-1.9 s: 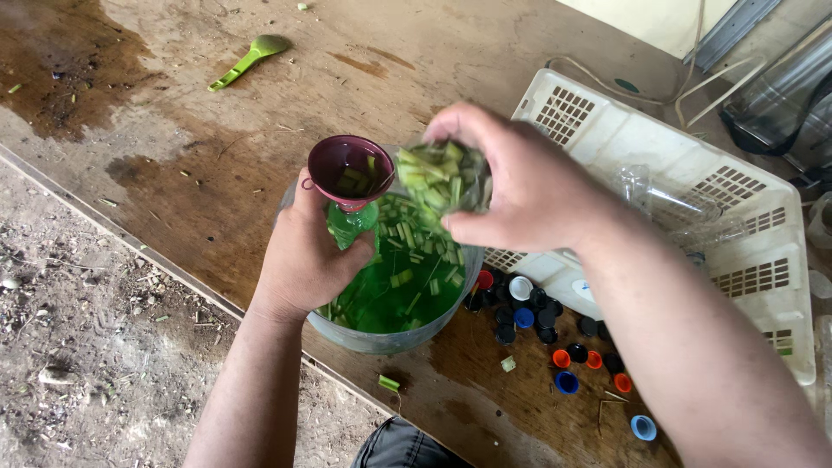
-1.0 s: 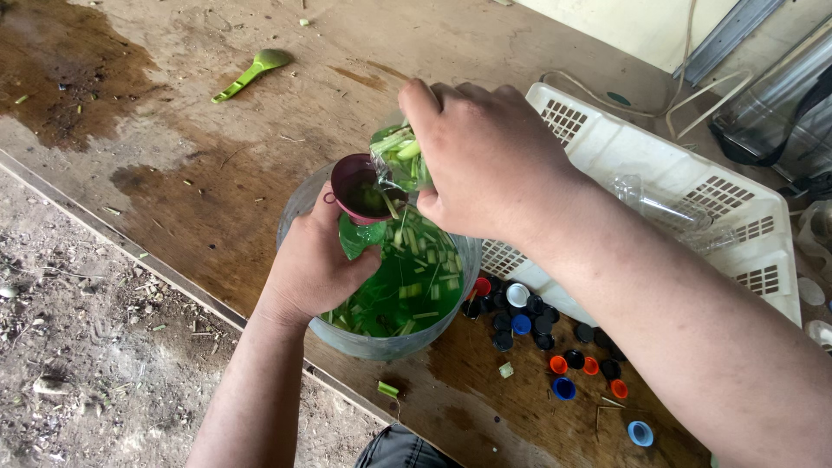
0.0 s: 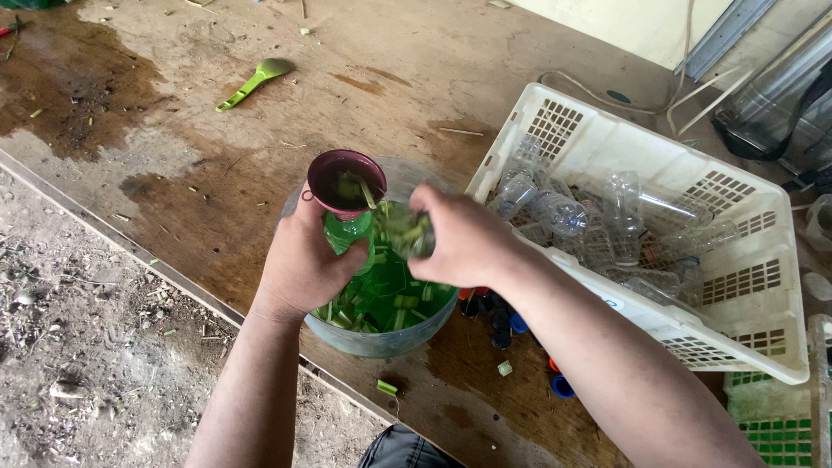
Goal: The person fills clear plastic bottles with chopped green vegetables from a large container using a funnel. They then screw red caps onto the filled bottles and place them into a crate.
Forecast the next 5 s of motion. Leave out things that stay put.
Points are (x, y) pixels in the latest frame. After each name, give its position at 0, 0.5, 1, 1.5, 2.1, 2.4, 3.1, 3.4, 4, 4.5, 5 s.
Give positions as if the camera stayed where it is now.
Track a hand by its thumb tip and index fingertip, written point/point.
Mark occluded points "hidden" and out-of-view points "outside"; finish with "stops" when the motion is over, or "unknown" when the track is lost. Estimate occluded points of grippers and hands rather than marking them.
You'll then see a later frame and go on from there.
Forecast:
maroon plastic funnel: (347, 183) (352, 188) (358, 187) (417, 155) (415, 265) (432, 285) stops
clear plastic scoop cup: (407, 230) (397, 286) (379, 288) stops
clear plastic bottle of green liquid: (346, 230) (348, 235) (349, 235) (345, 223) (344, 223) (344, 221) (413, 215) (526, 297) (491, 371) (482, 374) (573, 399)
red bottle cap: (477, 284) (477, 284) (477, 284) (477, 284) (477, 284) (477, 284) (477, 284) (477, 284) (477, 284) (483, 289) (620, 393)
left hand: (363, 240)/(345, 176) (362, 244)/(348, 179) (365, 246)/(351, 177) (361, 237)/(346, 188) (362, 235)/(348, 182) (369, 234)/(351, 177) (417, 229)/(402, 181) (517, 324)/(522, 261) (498, 396)/(502, 346) (489, 400)/(495, 350) (581, 426)/(594, 376)
right hand: (418, 269)/(419, 219) (410, 311)/(410, 256) (344, 220)/(354, 129) (395, 181)/(424, 113) (402, 254)/(411, 196) (459, 240)/(471, 201) (626, 321)/(644, 298) (621, 342)/(632, 331) (491, 302)/(488, 282) (485, 292)/(493, 288) (600, 412)/(628, 396)

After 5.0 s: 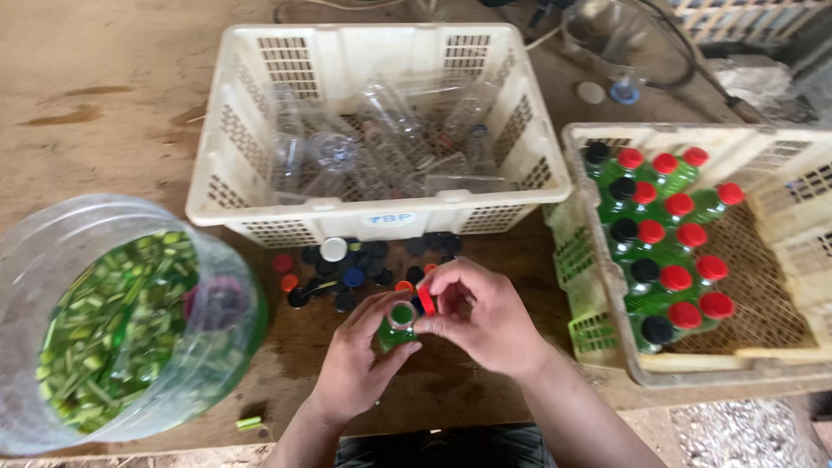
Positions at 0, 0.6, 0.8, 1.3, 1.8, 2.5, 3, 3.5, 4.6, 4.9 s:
clear plastic bottle of green liquid: (398, 328) (465, 332) (478, 329) (482, 346) (471, 359) (461, 360) (450, 335) (448, 388) (482, 338) (554, 346)
red bottle cap: (426, 300) (484, 319) (494, 315) (507, 333) (488, 345) (483, 348) (469, 325) (474, 388) (504, 339) (605, 349)
left hand: (416, 346)/(407, 296) (489, 353)/(480, 302) (495, 347)/(476, 291) (502, 363)/(494, 314) (492, 380)/(491, 332) (469, 398)/(479, 371) (474, 347)/(463, 306) (454, 431)/(477, 396) (504, 349)/(495, 309) (585, 382)/(555, 313)
right hand: (419, 328)/(436, 299) (482, 333)/(483, 310) (485, 333)/(488, 310) (498, 353)/(504, 328) (491, 363)/(467, 332) (471, 378)/(499, 343) (442, 333)/(489, 332) (452, 411)/(486, 375) (468, 347)/(512, 331) (569, 382)/(593, 313)

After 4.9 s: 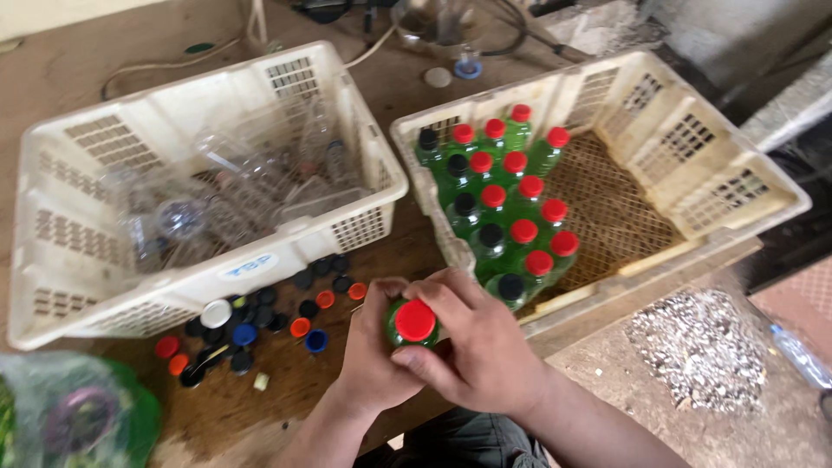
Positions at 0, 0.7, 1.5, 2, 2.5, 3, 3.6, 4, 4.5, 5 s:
clear plastic bottle of green liquid: (408, 326) (601, 143) (551, 194) (555, 187) stops
red bottle cap: (415, 320) (621, 116) (560, 173) stops
left hand: (451, 348)/(412, 294) (575, 157)/(587, 105) (530, 170)/(544, 163) (525, 166)/(544, 149) (517, 163)/(535, 144) (518, 165)/(535, 144) (528, 155)/(539, 125) (512, 121)/(511, 89) (275, 133)/(271, 97) (169, 195)/(174, 189)
right hand: (396, 360)/(405, 290) (590, 145)/(597, 114) (545, 193)/(554, 163) (565, 164)/(570, 132) (563, 174)/(542, 140) (563, 146)/(554, 136) (579, 127)/(581, 122) (581, 136)/(588, 114) (404, 148)/(401, 110) (287, 157)/(294, 137)

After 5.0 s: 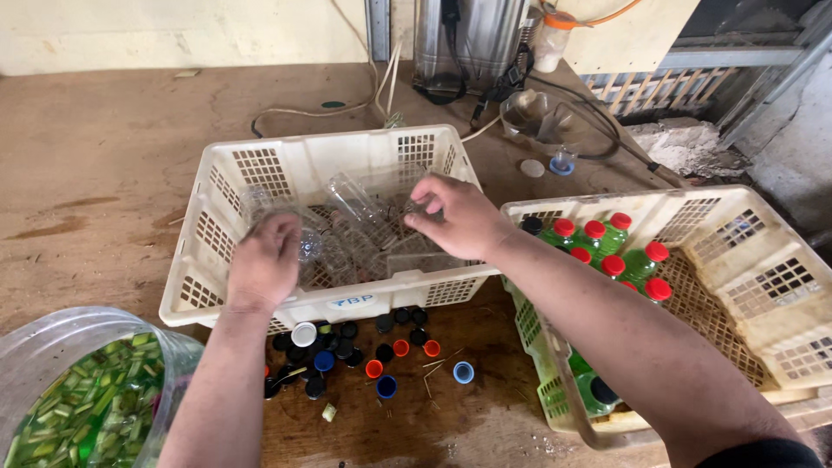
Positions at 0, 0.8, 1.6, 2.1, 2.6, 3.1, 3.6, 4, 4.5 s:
maroon plastic funnel: (177, 398) (177, 398) (177, 398) (177, 398) (177, 398) (177, 398) (142, 418) (36, 362) outside
clear plastic bottle with red neck ring: (387, 182) (387, 182) (408, 183) (313, 210) outside outside (14, 389) (5, 391) (35, 403)
left hand: (297, 229)/(299, 223) (305, 238)/(303, 238) (310, 234)/(310, 235) (323, 229)/(289, 178) (16, 346)/outside (9, 399)/outside (26, 398)/outside (20, 399)/outside (54, 412)/outside
right hand: (409, 219)/(416, 201) (435, 196)/(406, 178) (431, 190)/(426, 169) (353, 237)/(350, 212) (191, 322)/(182, 294) (142, 398)/(121, 395) (161, 394)/(148, 397) (52, 353)/(57, 339) outside

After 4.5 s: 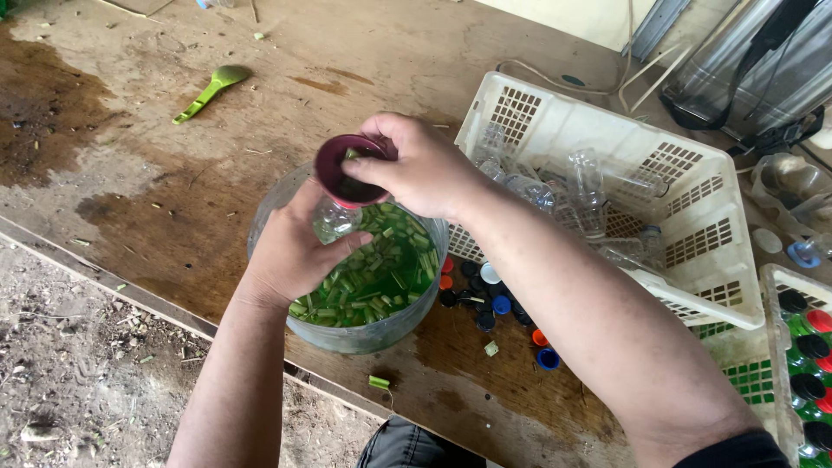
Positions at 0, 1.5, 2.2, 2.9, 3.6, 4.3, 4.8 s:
maroon plastic funnel: (354, 172) (297, 149) (289, 144) (284, 145) (287, 146) (295, 150) (285, 148)
clear plastic scoop cup: hidden (367, 303) (357, 280) (365, 268) (364, 300) (374, 294) (357, 288)
clear plastic bottle with red neck ring: (337, 222) (294, 208) (290, 205) (287, 205) (289, 206) stops
left hand: (370, 238)/(345, 175) (326, 213)/(292, 166) stops
right hand: (345, 158)/(346, 148) (394, 301)/(354, 301) (369, 287)/(349, 266) (358, 264)/(353, 251) (410, 321)/(365, 291) (406, 308)/(372, 278) (384, 312)/(341, 282)

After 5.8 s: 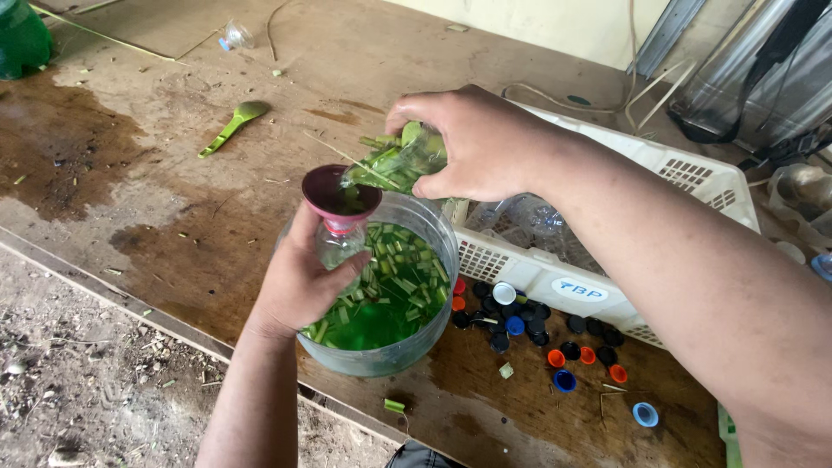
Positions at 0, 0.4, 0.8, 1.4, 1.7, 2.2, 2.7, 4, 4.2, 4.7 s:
maroon plastic funnel: (342, 195) (344, 201) (349, 200) (352, 200) (346, 199) (328, 192) (321, 177) (314, 187) (315, 184) (326, 195)
clear plastic scoop cup: (403, 160) (408, 161) (418, 162) (409, 162) (415, 163) (399, 219) (392, 240) (386, 258) (391, 272) (396, 289)
left hand: (369, 258)/(343, 180) (373, 262)/(353, 188) (375, 261)/(352, 186) (374, 261)/(349, 185) (373, 256)/(344, 181) (364, 250)/(336, 179) (363, 237)/(326, 172) (359, 240)/(314, 175) (360, 238)/(313, 174) (364, 247)/(321, 182)
right hand: (421, 195)/(393, 138) (433, 190)/(399, 138) (443, 187)/(411, 142) (431, 184)/(397, 136) (412, 202)/(406, 146) (389, 248)/(404, 210) (396, 269)/(406, 225) (406, 289)/(398, 248) (421, 293)/(396, 259) (429, 303)/(393, 279)

